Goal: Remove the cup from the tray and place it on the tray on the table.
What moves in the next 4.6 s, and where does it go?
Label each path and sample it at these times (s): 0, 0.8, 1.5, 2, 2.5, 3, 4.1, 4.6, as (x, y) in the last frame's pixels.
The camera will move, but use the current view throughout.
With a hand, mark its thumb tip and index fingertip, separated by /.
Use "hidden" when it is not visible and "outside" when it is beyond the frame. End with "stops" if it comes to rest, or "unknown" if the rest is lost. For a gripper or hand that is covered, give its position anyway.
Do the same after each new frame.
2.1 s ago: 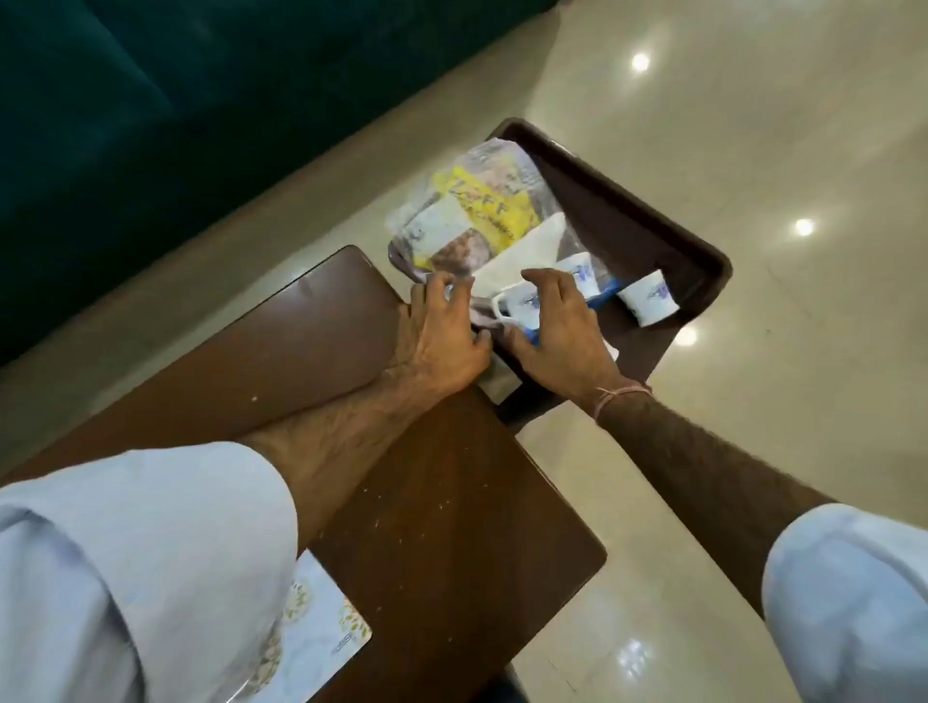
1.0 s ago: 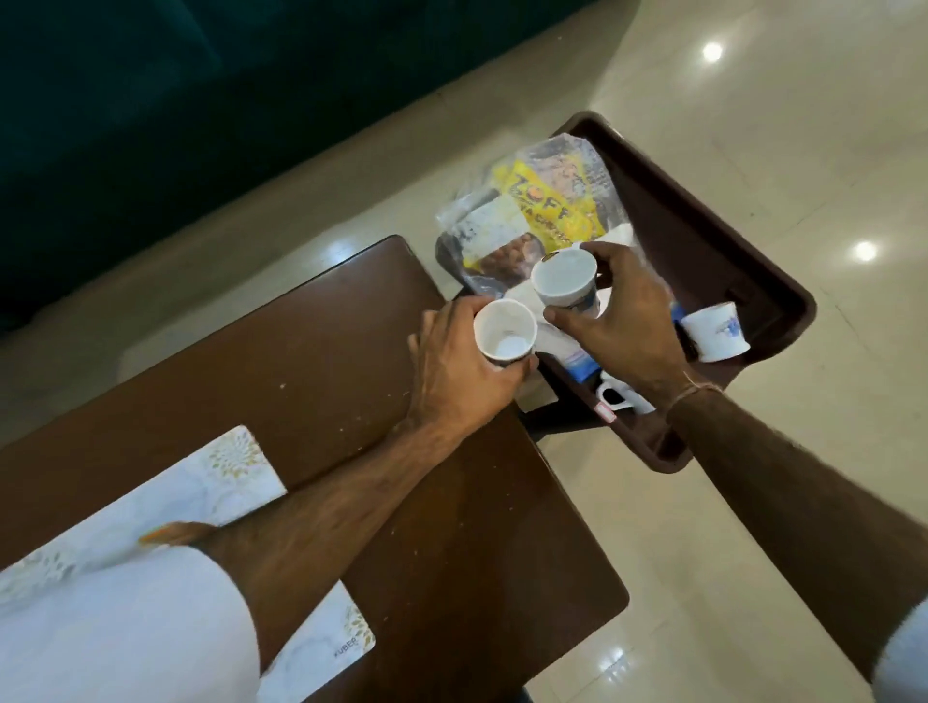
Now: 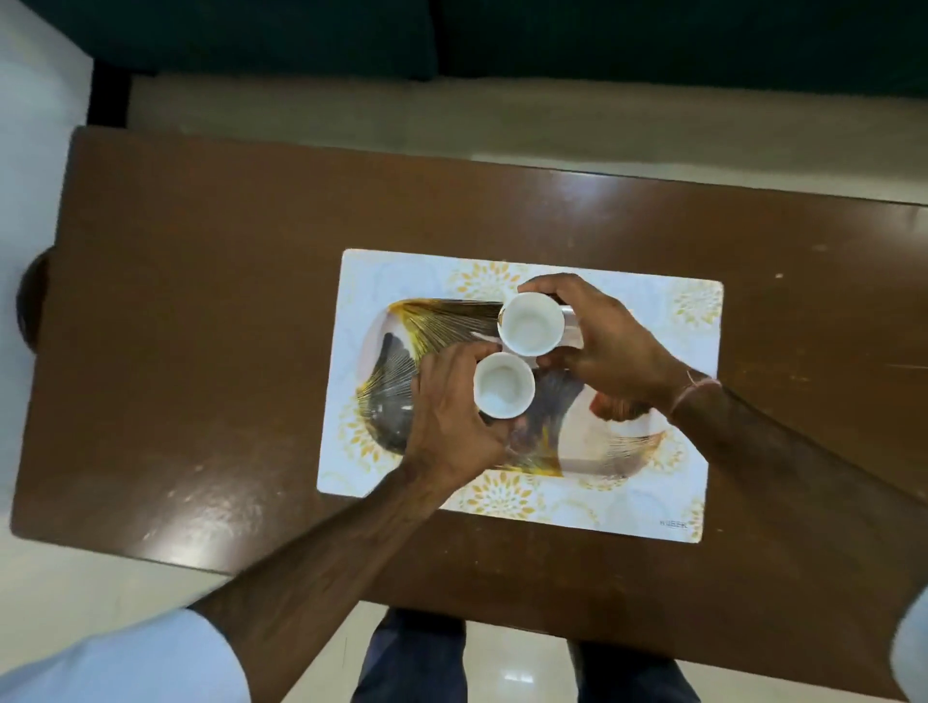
white cup with blue flowers: (503, 386) (480, 418) stops
white cup with blue flowers: (531, 325) (484, 358) stops
white cup with blue flowers: outside outside outside outside outside outside (604, 422) (566, 433)
white cup with blue flowers: outside outside outside outside outside outside (664, 360) (568, 355)
left hand: (526, 408)/(494, 355) (500, 453)/(456, 387) (702, 353)/(703, 297) outside outside outside (659, 420)/(578, 388) (607, 427)/(546, 413)
right hand: (527, 363)/(523, 292) (483, 378)/(449, 334) (752, 321)/(750, 263) outside outside outside (628, 389)/(684, 329) (535, 380)/(577, 330)

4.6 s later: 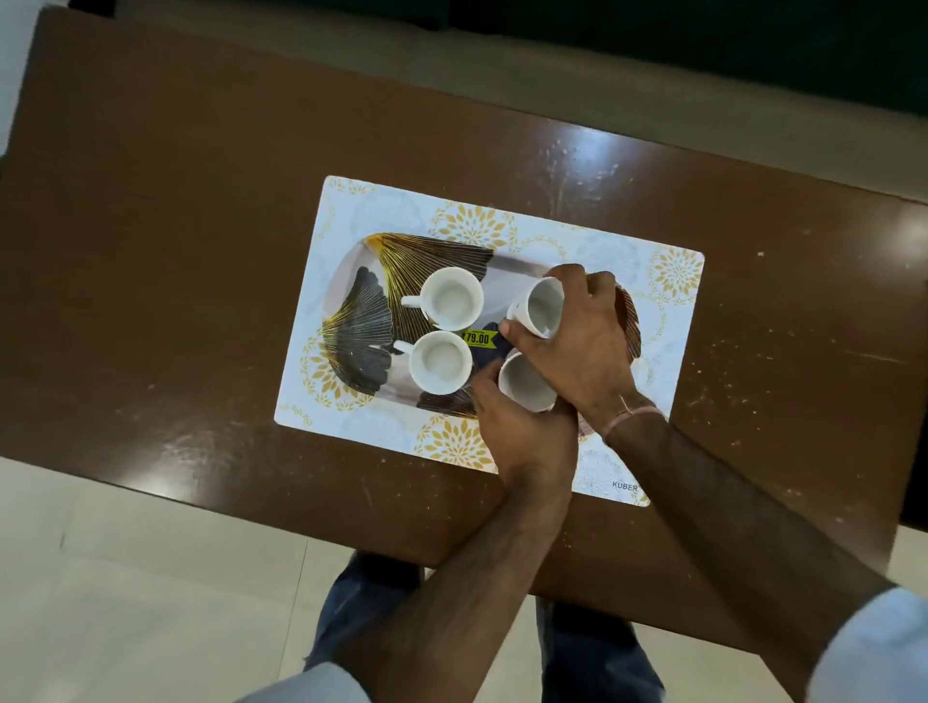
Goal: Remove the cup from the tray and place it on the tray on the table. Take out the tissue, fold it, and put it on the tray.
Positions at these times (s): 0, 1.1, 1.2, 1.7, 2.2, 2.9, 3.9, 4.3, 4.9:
white cup with blue flowers: (439, 362) (439, 362) (439, 362) (447, 362) (434, 343) stops
white cup with blue flowers: (526, 381) (500, 368) stops
white cup with blue flowers: (538, 307) (513, 304) stops
left hand: (567, 379)/(509, 361) (429, 353)/(426, 307) (435, 349)/(445, 299) (447, 342)/(465, 305) (543, 286)/(545, 250) outside outside outside outside
right hand: (501, 327)/(549, 281) (511, 361)/(522, 310) (504, 370)/(509, 322) (506, 349)/(500, 319) (598, 317)/(627, 279) outside outside outside outside

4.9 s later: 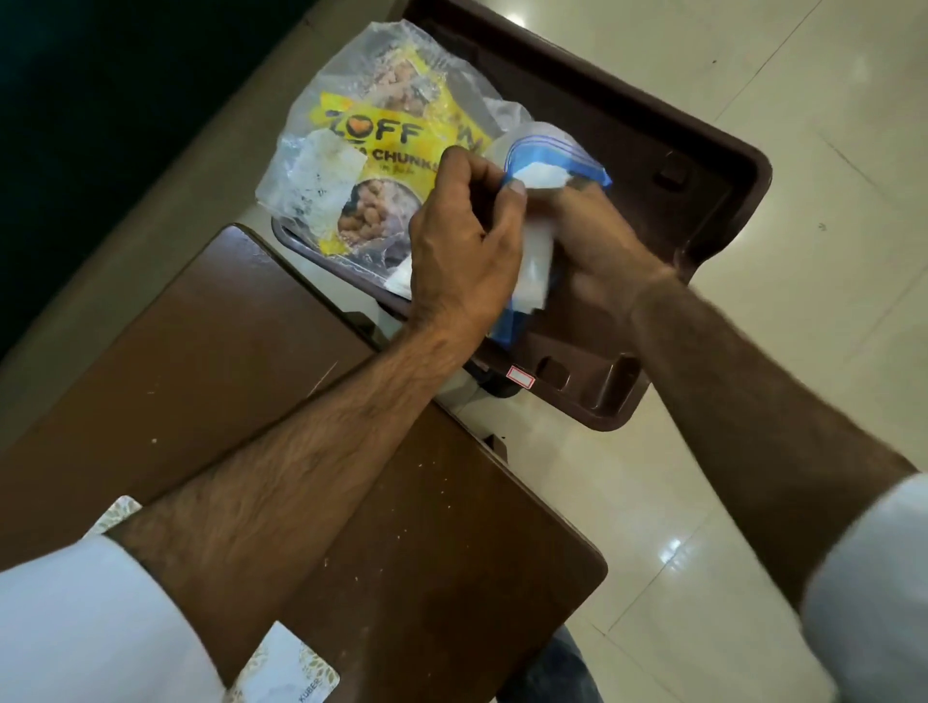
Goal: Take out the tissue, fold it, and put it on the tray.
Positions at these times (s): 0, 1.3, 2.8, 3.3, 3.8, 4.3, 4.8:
white folded tissue: (531, 258) (472, 513) outside (214, 695) (207, 660) (204, 662) outside
clear zip bag with blue seal: (420, 177) (385, 233) stops
left hand: (512, 179)/(499, 185) (409, 589)/(363, 533) outside outside outside outside outside
right hand: (521, 208)/(516, 196) (435, 550)/(432, 410) outside outside/(100, 659) outside outside outside

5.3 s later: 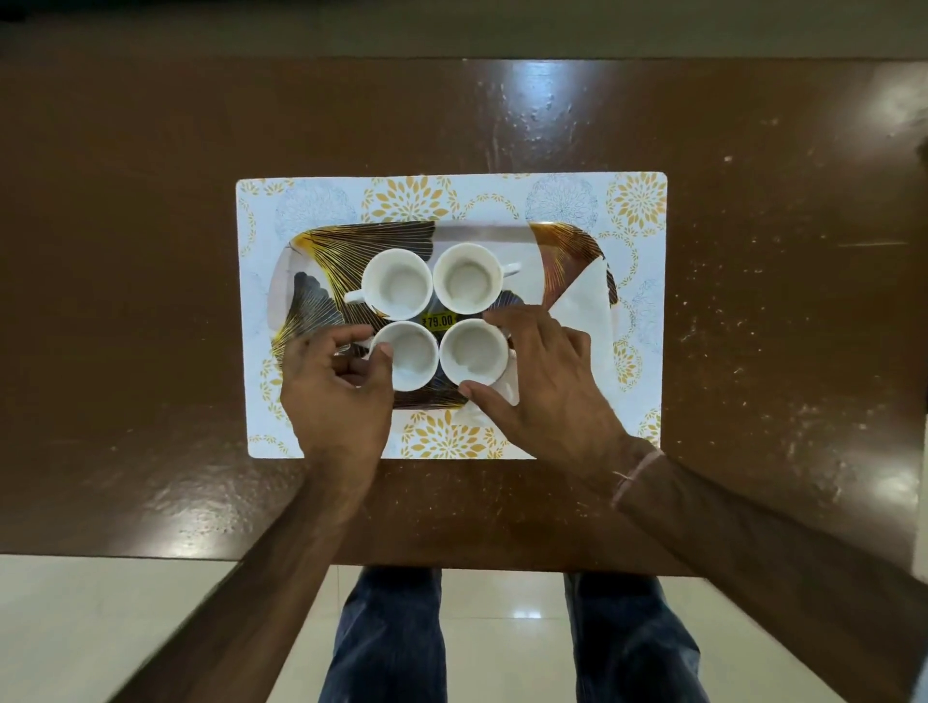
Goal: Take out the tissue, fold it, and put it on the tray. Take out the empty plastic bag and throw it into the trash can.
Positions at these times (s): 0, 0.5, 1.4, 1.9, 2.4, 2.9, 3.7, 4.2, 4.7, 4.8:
left hand: (385, 344)/(368, 329) (446, 305)/(427, 272) outside outside outside outside outside unknown
right hand: (465, 383)/(491, 321) (554, 350)/(559, 314) outside outside unknown

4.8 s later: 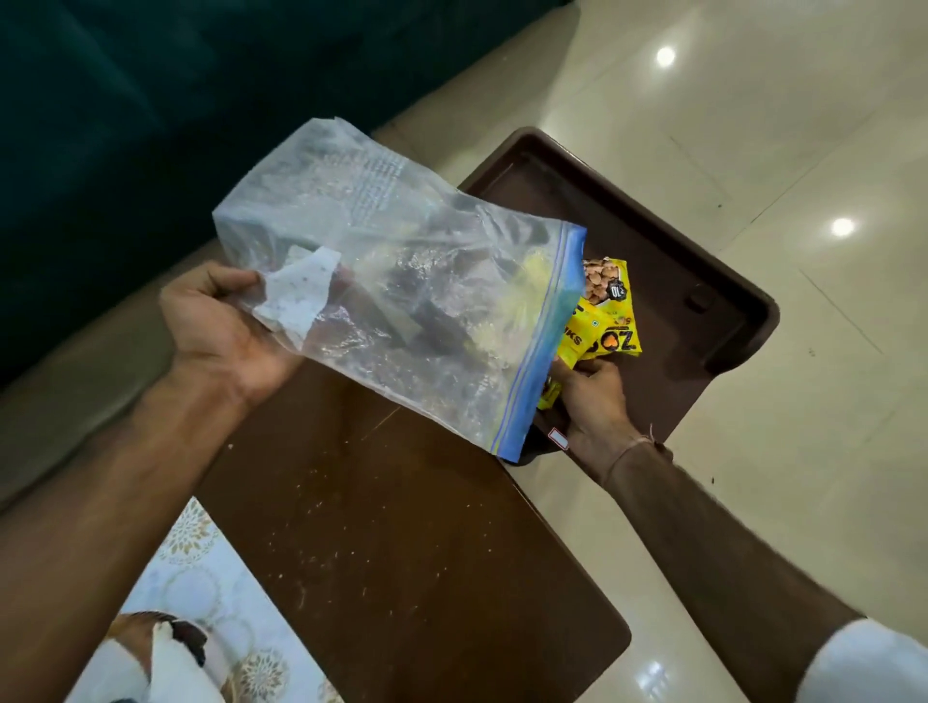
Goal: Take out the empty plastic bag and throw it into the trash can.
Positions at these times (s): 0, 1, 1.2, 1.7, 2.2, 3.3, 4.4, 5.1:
clear zip bag with blue seal: (406, 287) outside hidden hidden hidden hidden outside outside

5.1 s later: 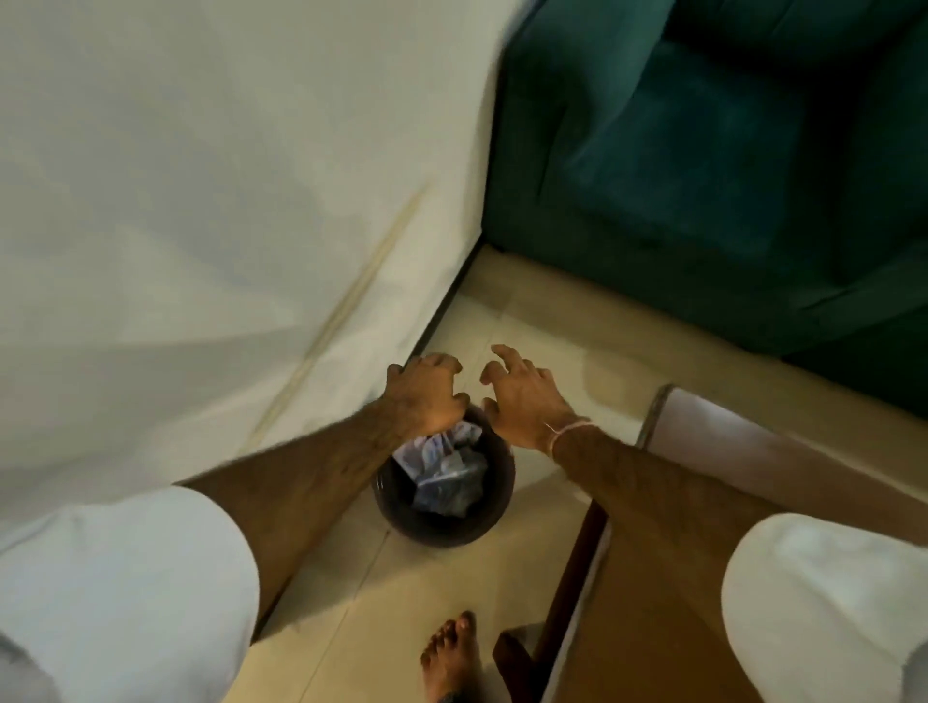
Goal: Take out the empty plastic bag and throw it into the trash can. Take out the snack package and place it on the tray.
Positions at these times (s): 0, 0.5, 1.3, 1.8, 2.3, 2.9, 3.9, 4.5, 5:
left hand: (468, 400)/(458, 367) outside unknown
right hand: (487, 403)/(484, 375) outside unknown

